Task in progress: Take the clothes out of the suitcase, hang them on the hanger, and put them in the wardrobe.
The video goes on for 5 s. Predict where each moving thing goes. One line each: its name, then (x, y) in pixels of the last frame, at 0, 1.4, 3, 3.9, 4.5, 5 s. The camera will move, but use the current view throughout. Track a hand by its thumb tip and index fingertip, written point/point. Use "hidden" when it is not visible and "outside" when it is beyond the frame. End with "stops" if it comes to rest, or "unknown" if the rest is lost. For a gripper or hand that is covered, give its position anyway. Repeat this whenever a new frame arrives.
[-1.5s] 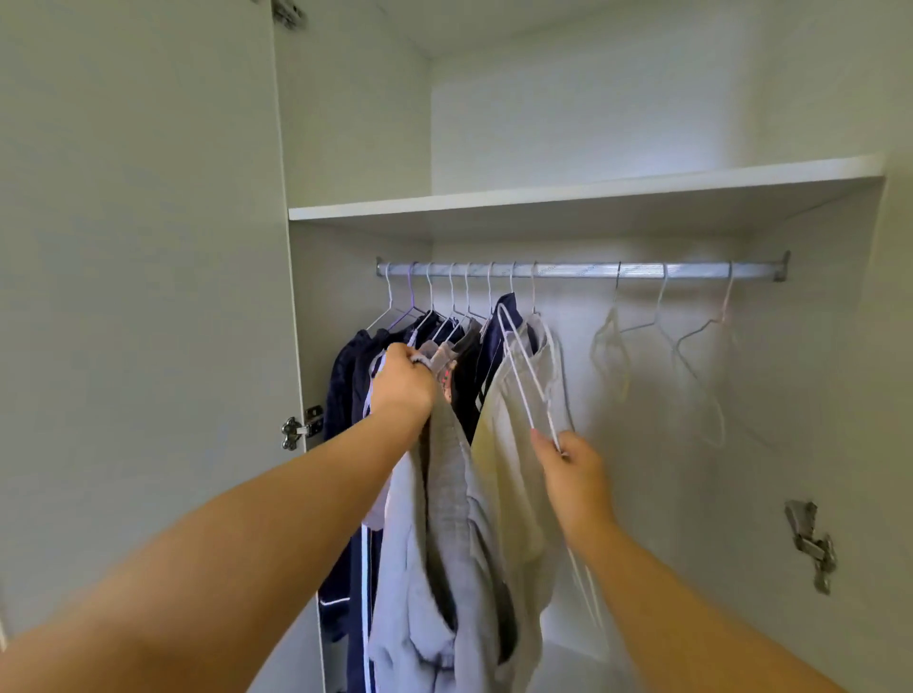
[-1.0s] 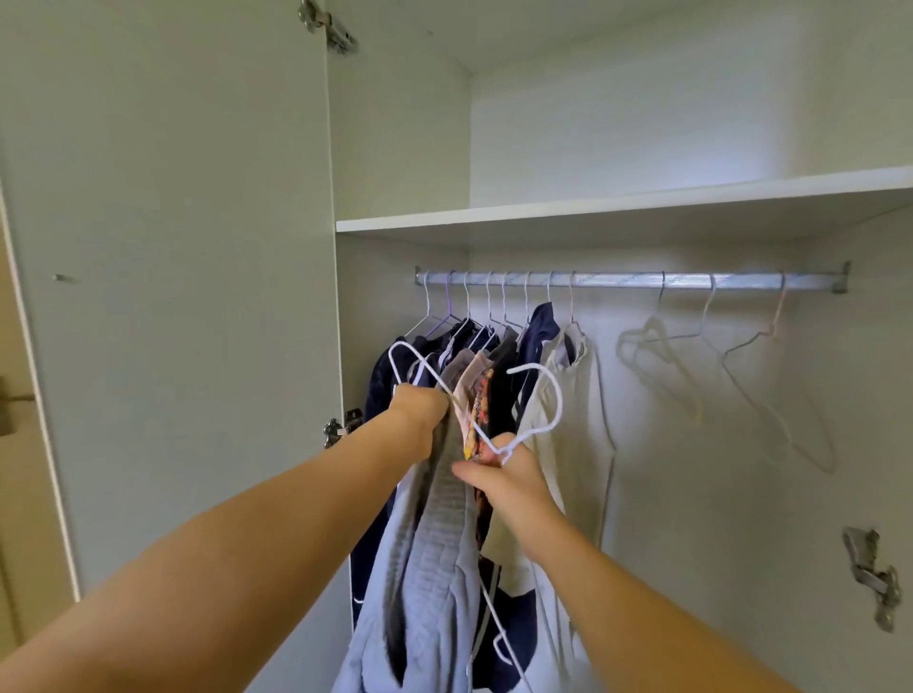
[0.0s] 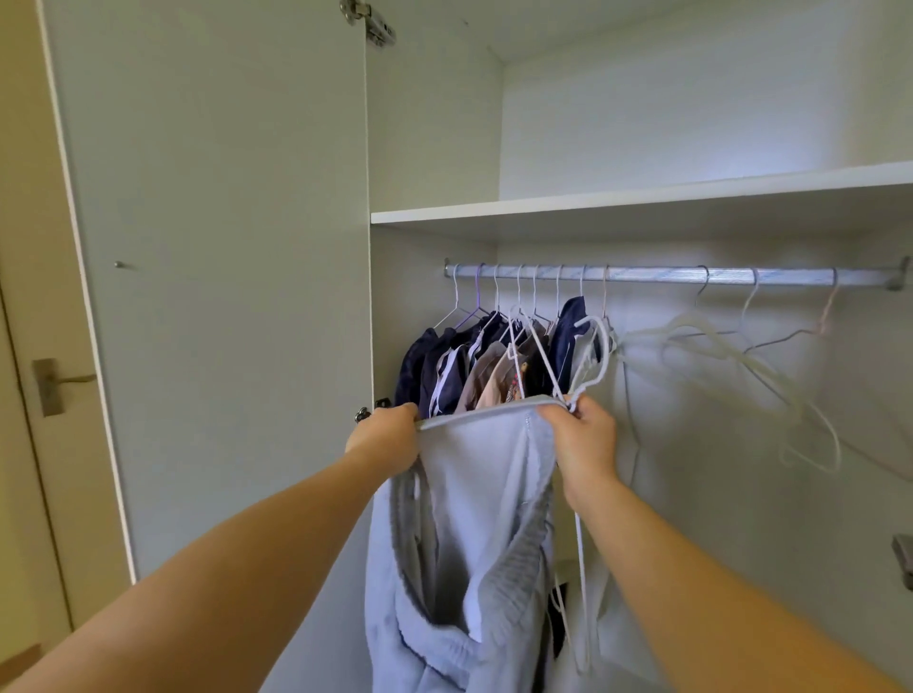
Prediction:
gray shorts: (464, 572) (473, 560) (358, 577) (379, 555) (406, 576) (418, 574)
white wire hanger: (568, 457) (537, 476) (553, 488) (528, 493) (523, 381) (525, 365)
left hand: (394, 429)/(406, 427) (450, 537)/(444, 523) (361, 402)/(377, 408) (500, 423)/(498, 422) (459, 367)/(459, 366) (448, 349)/(448, 349)
right hand: (540, 409)/(557, 414) (508, 401)/(510, 405) (562, 441)/(578, 472) (538, 430)/(541, 460) (484, 438)/(492, 423) (466, 458)/(469, 440)

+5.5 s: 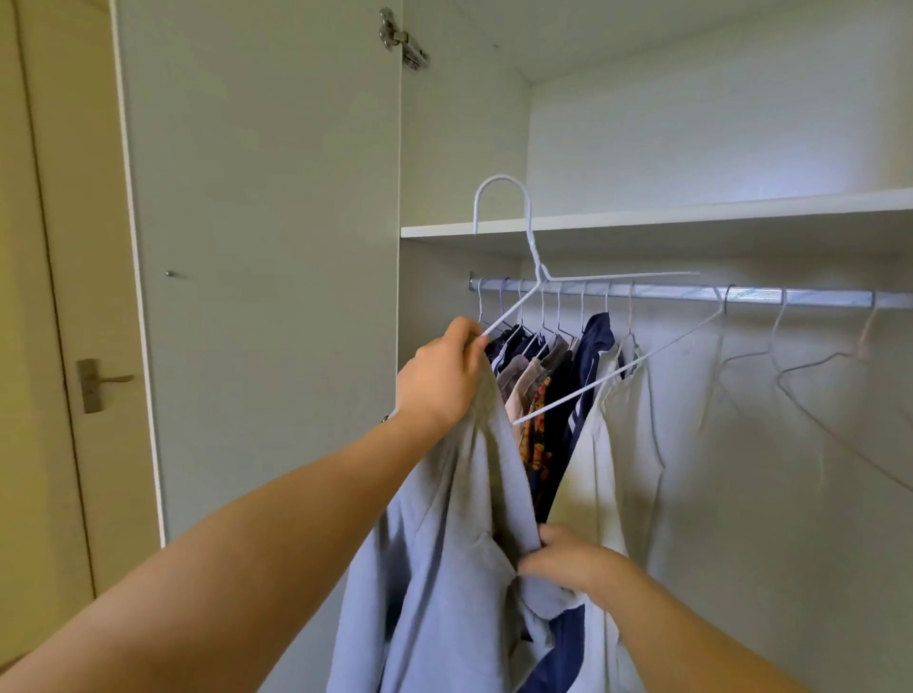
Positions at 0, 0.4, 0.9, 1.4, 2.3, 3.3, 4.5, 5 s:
gray shorts: (449, 557) (437, 540) (435, 559) (425, 568) (438, 616) (473, 631) (750, 681) (593, 514)
white wire hanger: (556, 336) (527, 314) (471, 389) (459, 393) (474, 474) (524, 497) (732, 546) (614, 419)
left hand: (478, 328)/(476, 333) (442, 316)/(438, 325) (399, 359)/(374, 386) (390, 363)/(357, 391) (415, 439)/(384, 459) (475, 422)/(453, 453) (601, 474)/(595, 487) (570, 396)/(587, 396)
right hand: (513, 568)/(511, 558) (574, 610)/(584, 585) (638, 499)/(639, 507) (660, 500)/(656, 501) (558, 464)/(555, 463) (564, 448)/(608, 496) (727, 547)/(731, 569) (615, 432)/(609, 427)

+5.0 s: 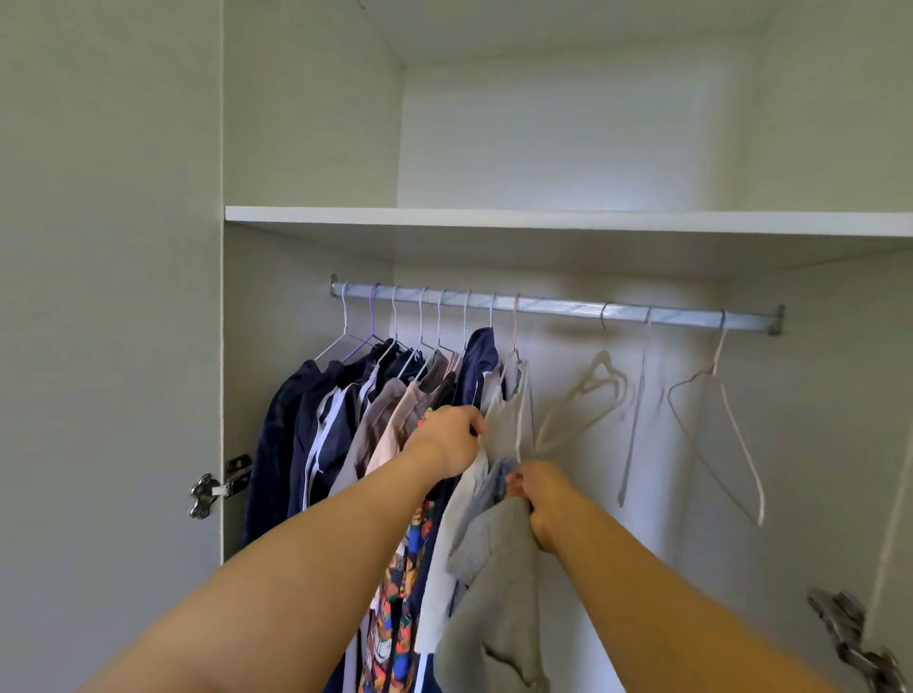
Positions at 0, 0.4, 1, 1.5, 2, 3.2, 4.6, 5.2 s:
gray shorts: (496, 586) (498, 475) (533, 442) (514, 459) (515, 484) hidden hidden hidden
white wire hanger: (519, 464) (526, 384) (522, 360) (521, 380) (521, 373) hidden hidden hidden
left hand: (463, 432)/(482, 428) (486, 378)/(496, 378) (515, 367)/(521, 366) (516, 369)/(517, 363) (524, 407)/(522, 377) outside outside outside
right hand: (516, 473)/(511, 471) (529, 379)/(516, 381) (536, 377)/(526, 373) (533, 381)/(522, 395) (553, 436)/(554, 444) outside outside outside

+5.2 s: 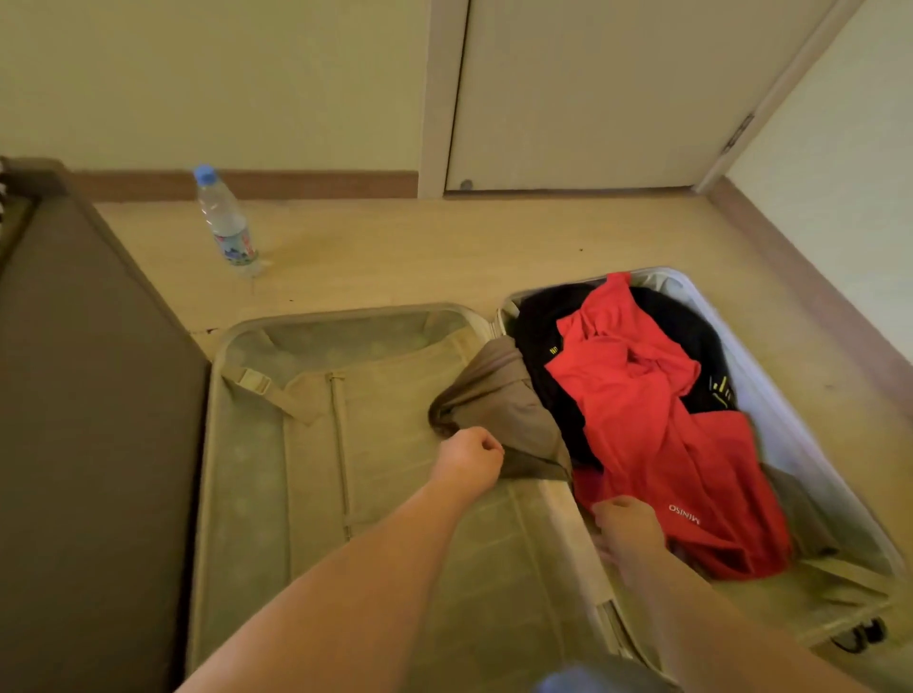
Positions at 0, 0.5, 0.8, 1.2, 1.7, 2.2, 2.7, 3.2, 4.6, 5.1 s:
red polo shirt: (659, 429) (659, 429) (662, 423) (665, 427) (632, 407) (598, 384) (600, 402) (603, 386) hidden hidden
left hand: (490, 449)/(506, 456) (529, 460)/(540, 468) (520, 458)/(528, 467) (494, 466)/(510, 468) (507, 451)/(498, 426) (455, 355)/(449, 345) (481, 465)/(478, 397) (476, 394)/(468, 381) unknown
right hand: (595, 512)/(589, 514) (604, 520)/(584, 506) (587, 526)/(584, 512) (589, 489)/(588, 487) (512, 433)/(507, 423) (550, 447)/(550, 429) (520, 414)/(510, 423) (551, 417)/(543, 433) unknown

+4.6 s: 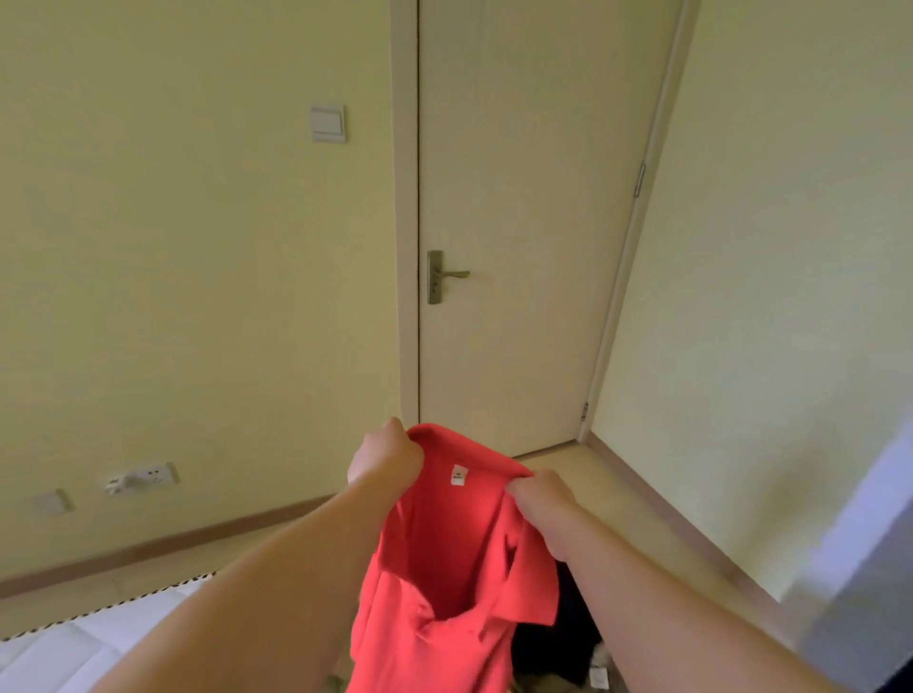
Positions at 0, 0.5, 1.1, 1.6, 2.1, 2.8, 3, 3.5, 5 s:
red polo shirt: (449, 579) outside outside hidden hidden hidden hidden hidden hidden
left hand: (396, 442)/(397, 436) (634, 594)/(615, 597) outside unknown
right hand: (512, 488)/(505, 493) outside unknown

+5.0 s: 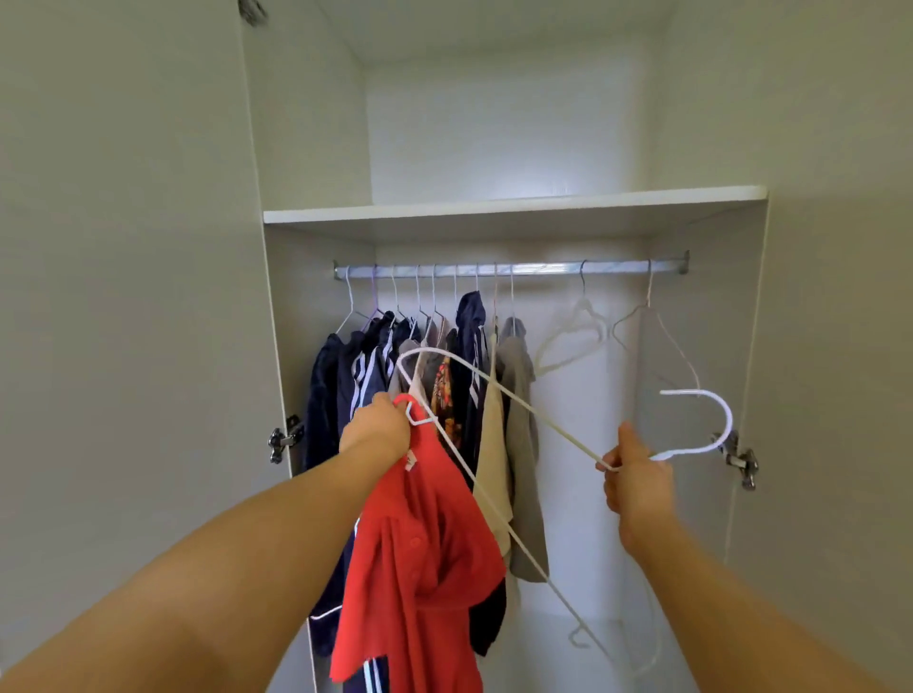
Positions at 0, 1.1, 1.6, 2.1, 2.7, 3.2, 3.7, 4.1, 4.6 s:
red polo shirt: (417, 564) (348, 610) (364, 643) (332, 588) (312, 547) (330, 575) (342, 601) (347, 600) (364, 589)
white wire hanger: (571, 507) (492, 532) (465, 532) (440, 397) (372, 401) (358, 428) (330, 479) (331, 488) (378, 484)
left hand: (391, 397)/(379, 409) (355, 440)/(350, 457) (424, 470)/(422, 450) (364, 363)/(353, 371) (274, 360)/(258, 369) (244, 381)/(249, 415) (285, 405)/(273, 453) (290, 413)/(272, 450) (362, 408)/(343, 422)
right hand: (622, 425)/(605, 465) (520, 453)/(526, 480) (462, 430)/(473, 471) (417, 562)/(441, 528) (450, 467)/(444, 473) (495, 470)/(478, 452) (463, 475)/(463, 473) (506, 492)/(507, 493) (407, 452)/(425, 456)

